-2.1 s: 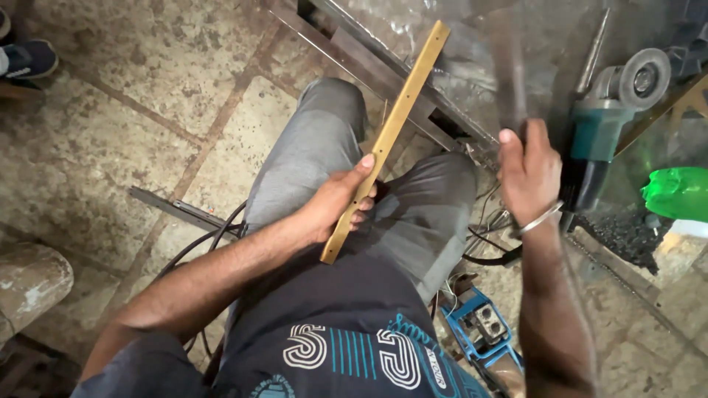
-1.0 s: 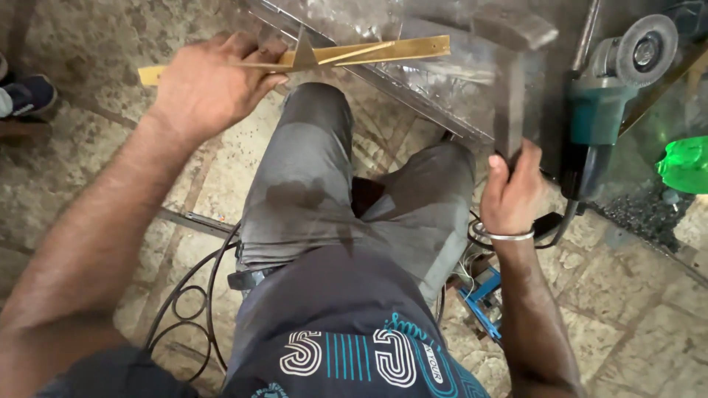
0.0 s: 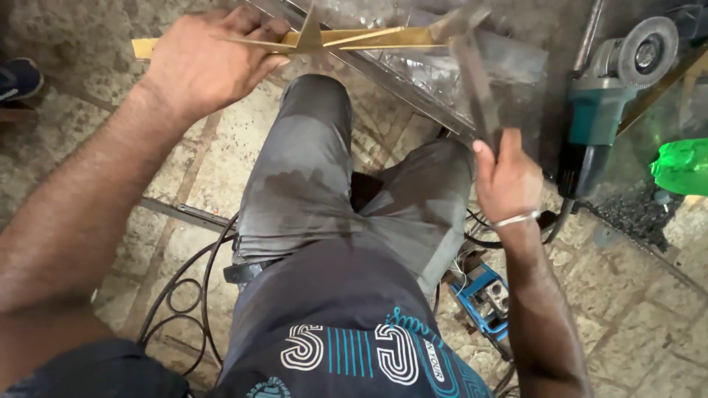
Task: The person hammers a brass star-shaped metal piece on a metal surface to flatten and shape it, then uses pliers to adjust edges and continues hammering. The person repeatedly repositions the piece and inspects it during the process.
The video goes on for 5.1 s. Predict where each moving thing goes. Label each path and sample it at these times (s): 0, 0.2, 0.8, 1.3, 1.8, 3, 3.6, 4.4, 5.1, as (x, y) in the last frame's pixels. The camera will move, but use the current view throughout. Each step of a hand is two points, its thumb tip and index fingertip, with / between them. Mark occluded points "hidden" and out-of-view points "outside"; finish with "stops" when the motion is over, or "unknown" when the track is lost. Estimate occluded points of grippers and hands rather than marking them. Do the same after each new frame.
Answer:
brass half-star bracket: (309, 41) (313, 40) (312, 37) (334, 104) (379, 72) (553, 164) (447, 137) outside outside
metal hammer: (476, 83) (514, 81) (494, 81) (554, 75) (574, 98) stops
left hand: (285, 65)/(280, 27) (285, 62)/(278, 30) (285, 61)/(282, 32) (308, 128)/(310, 149) (316, 107)/(303, 102) (324, 27)/outside outside outside outside
right hand: (478, 142)/(501, 135) (498, 143)/(522, 137) (490, 138)/(515, 139) (543, 116)/(582, 95) (574, 111)/(591, 101) (631, 283)/(613, 272) (534, 330)/(543, 321) (414, 133)/(436, 129) (461, 91)/(493, 82)

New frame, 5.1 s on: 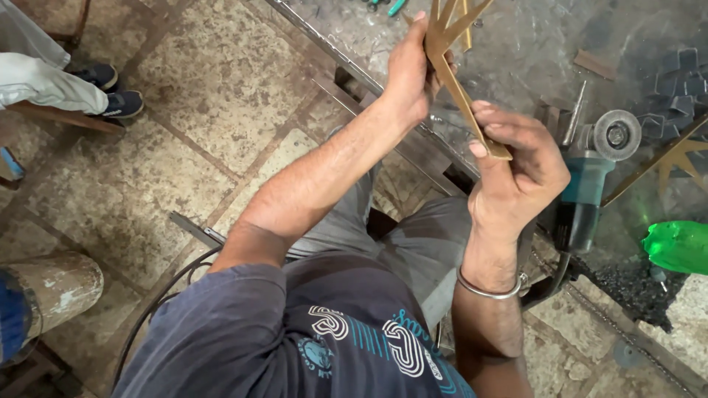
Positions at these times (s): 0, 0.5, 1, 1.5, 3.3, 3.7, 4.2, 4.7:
brass half-star bracket: (436, 46) (434, 47) (398, 151) (397, 161) (392, 120) stops
metal hammer: (547, 124) (547, 124) (547, 124) (547, 124) (547, 124) (554, 156) (535, 173) (539, 148)
left hand: (420, 17)/(441, 34) (415, 19)/(434, 43) (374, 142)/(364, 116) (391, 181)/(381, 133) (379, 139)/(371, 106) (381, 142)/(370, 106) (386, 144)/(377, 109) (385, 142)/(378, 105)
right hand: (472, 137)/(494, 131) (491, 138)/(507, 131) (536, 150)/(538, 141) (505, 175)/(509, 166) unknown

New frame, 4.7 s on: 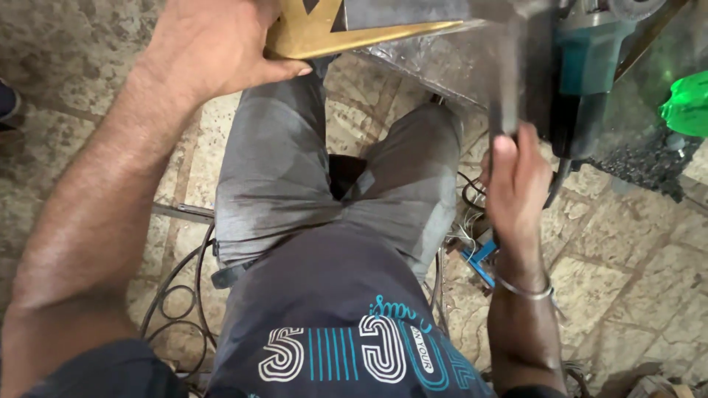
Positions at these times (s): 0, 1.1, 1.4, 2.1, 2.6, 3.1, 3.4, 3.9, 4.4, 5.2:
metal hammer: (506, 88) (515, 80) (542, 110) (539, 112) (488, 82) (501, 75) (531, 90) (528, 107) (515, 74) (535, 92)
right hand: (502, 136)/(498, 137) (509, 127)/(501, 137) (518, 146)/(512, 141) (522, 147)/(512, 139) (492, 128)/(491, 139) (498, 122)/(494, 135) (512, 134)/(507, 136) (511, 140)/(503, 137) (513, 120)/(503, 129) (516, 131)/(503, 134)

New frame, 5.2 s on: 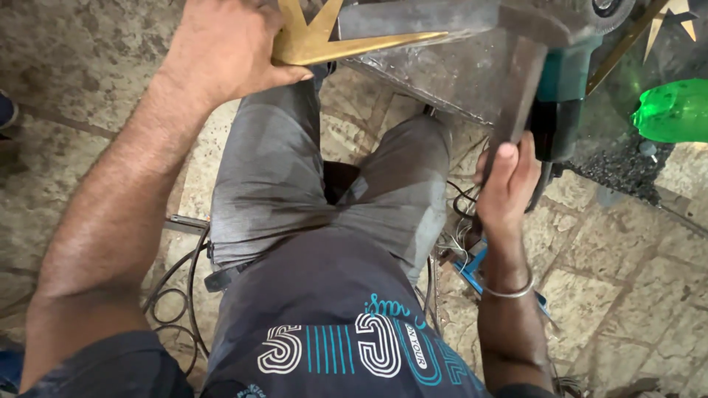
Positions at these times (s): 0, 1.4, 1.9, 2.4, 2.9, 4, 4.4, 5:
brass half-star bracket: (305, 45) (311, 69) (306, 73) (331, 160) (335, 157) (310, 84) outside outside
metal hammer: (517, 99) (539, 6) stops
left hand: (304, 80)/(269, 26) (265, 42)/(271, 24) (264, 46)/(265, 26) (329, 189)/(306, 147) (336, 188)/(307, 152) (304, 92)/(245, 58) unknown
right hand: (503, 137)/(492, 141) (472, 177)/(496, 141) (471, 184)/(495, 146) (489, 119)/(487, 114) (494, 131)/(494, 116) (494, 215)/(505, 144) (432, 114)/(455, 132) (488, 64)/(523, 58)

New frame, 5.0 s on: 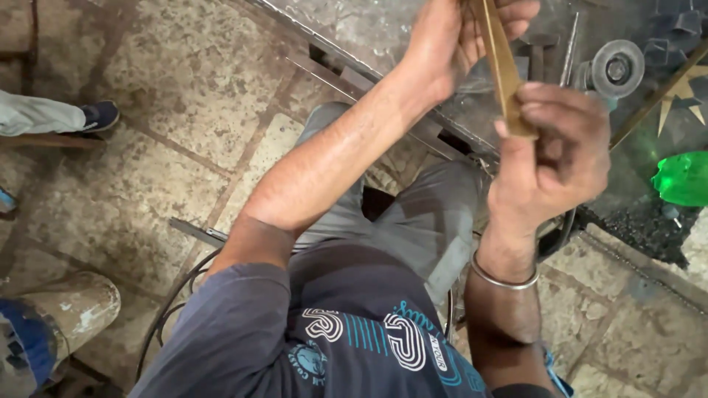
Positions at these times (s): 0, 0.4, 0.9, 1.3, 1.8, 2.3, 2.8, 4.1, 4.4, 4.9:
brass half-star bracket: (492, 28) (516, 27) (511, 25) (510, 27) (508, 26) (509, 25) (510, 24) (355, 134) (346, 135) (339, 117)
left hand: outside outside outside outside outside outside outside (328, 151)/(286, 78) (313, 150)/(259, 85) (311, 131)/(283, 143)
right hand: (511, 109)/(537, 107) (543, 95)/(580, 91) (542, 90)/(575, 88) (540, 97)/(574, 93) (542, 96)/(575, 95) (539, 97)/(572, 93) (542, 97)/(577, 91) (458, 131)/(468, 123) (443, 127)/(454, 115) (498, 150)/(527, 140)

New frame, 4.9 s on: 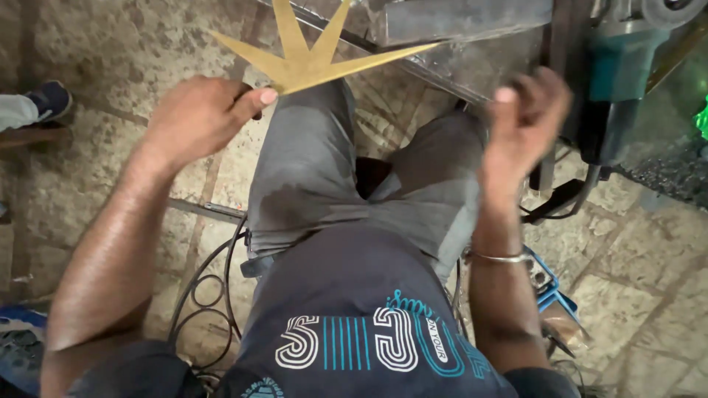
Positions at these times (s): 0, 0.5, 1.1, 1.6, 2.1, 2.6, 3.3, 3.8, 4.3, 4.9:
brass half-star bracket: (303, 73) (298, 77) (293, 68) (293, 66) (293, 68) (293, 64) (295, 58) (295, 65) (294, 70) (285, 111)
metal hammer: (558, 55) (551, 66) (497, 107) (483, 96) (482, 102) (483, 94) (508, 79) (489, 86) (479, 87) (538, 87)
left hand: (270, 99)/(242, 116) (266, 103)/(238, 118) (265, 90)/(232, 104) (263, 89)/(234, 97) (262, 87)/(233, 94) (263, 91)/(232, 95) (265, 87)/(231, 92) (265, 90)/(234, 98) (262, 90)/(232, 101) (254, 121)/(216, 101)
right hand: (506, 92)/(543, 72) (530, 97)/(565, 80) (499, 157)/(497, 151) (490, 147)/(511, 120) (500, 153)/(522, 122) (494, 146)/(509, 117) (506, 141)/(522, 109) (494, 142)/(514, 112) (502, 140)/(520, 109) (517, 139)/(535, 114)

